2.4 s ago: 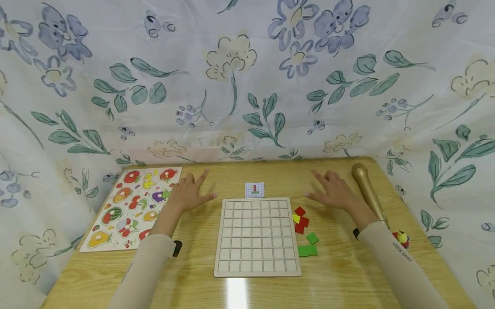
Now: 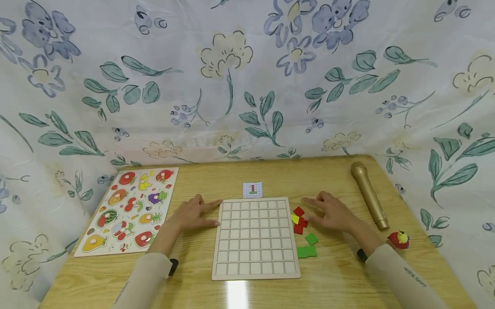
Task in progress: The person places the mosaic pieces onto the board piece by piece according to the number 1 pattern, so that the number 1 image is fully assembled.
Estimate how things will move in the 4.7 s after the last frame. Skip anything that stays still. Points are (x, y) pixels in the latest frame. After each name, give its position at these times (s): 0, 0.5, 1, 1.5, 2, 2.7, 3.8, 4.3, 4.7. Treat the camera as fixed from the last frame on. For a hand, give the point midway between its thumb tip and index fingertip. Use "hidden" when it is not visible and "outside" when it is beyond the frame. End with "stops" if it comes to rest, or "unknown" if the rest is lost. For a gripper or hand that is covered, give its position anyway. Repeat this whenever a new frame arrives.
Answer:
yellow square mosaic tile: (295, 219) (295, 219) (295, 219) (295, 218) (296, 218) (288, 212) (264, 211) (258, 213) (252, 213)
right hand: (300, 209) (292, 216) (291, 218) (289, 220) (293, 220) (285, 214) (261, 213) (255, 214) (249, 215)

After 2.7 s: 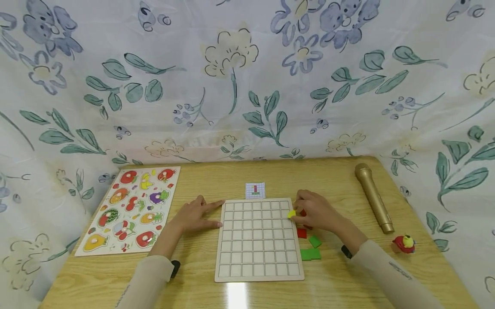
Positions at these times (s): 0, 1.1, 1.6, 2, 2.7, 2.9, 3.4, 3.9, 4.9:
yellow square mosaic tile: (292, 214) (267, 212) (261, 214) (255, 215) (249, 214) stops
right hand: (289, 215) (264, 215) (258, 216) (252, 216) (246, 217) (245, 216) (244, 216) (244, 217) (271, 207)

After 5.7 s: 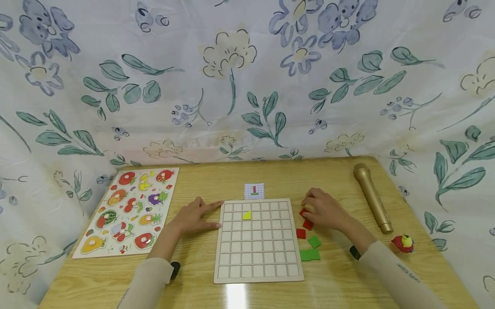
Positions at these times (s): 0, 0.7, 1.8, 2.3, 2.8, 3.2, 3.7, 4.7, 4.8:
red square mosaic tile: (304, 213) (305, 214) (305, 214) (302, 211) (288, 210) (275, 210) (265, 213) (256, 215) (256, 215)
right hand: (298, 211) (302, 213) (304, 215) (301, 213) (288, 212) (273, 213) (263, 215) (255, 216) (255, 216)

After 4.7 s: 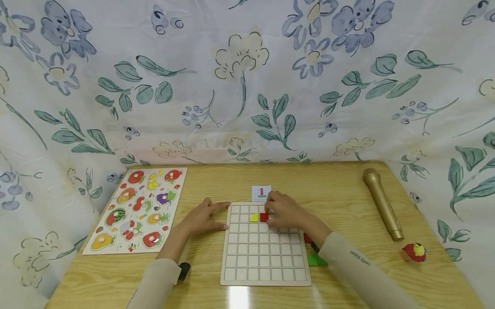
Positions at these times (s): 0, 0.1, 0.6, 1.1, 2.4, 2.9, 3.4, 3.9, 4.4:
red square mosaic tile: hidden hidden hidden hidden (317, 228) (316, 227) (315, 226) (308, 223) (300, 222)
right hand: (262, 219) (262, 219) (261, 219) (270, 219) (311, 229) (312, 230) (312, 229) (305, 225) (296, 225)

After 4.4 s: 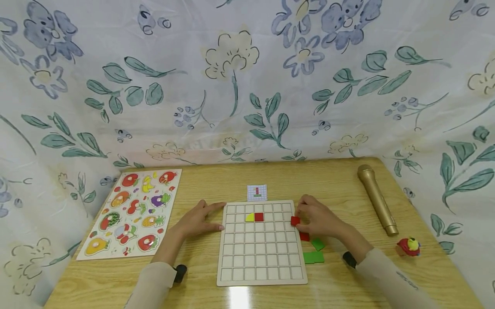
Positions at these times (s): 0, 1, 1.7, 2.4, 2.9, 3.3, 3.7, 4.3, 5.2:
red square mosaic tile: (295, 221) (269, 225) (259, 226) stops
right hand: (291, 224) (265, 227) (257, 228) (256, 227) (275, 227) (284, 226) (293, 228) (300, 235) (300, 238)

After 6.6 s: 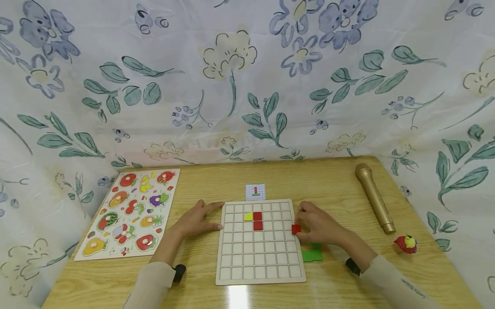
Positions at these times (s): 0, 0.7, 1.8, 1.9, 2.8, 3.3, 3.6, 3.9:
red square mosaic tile: (296, 229) (277, 231) (260, 235) stops
right hand: (292, 232) (272, 233) (255, 237) (255, 237) (263, 235) (290, 232) (300, 235) (308, 238)

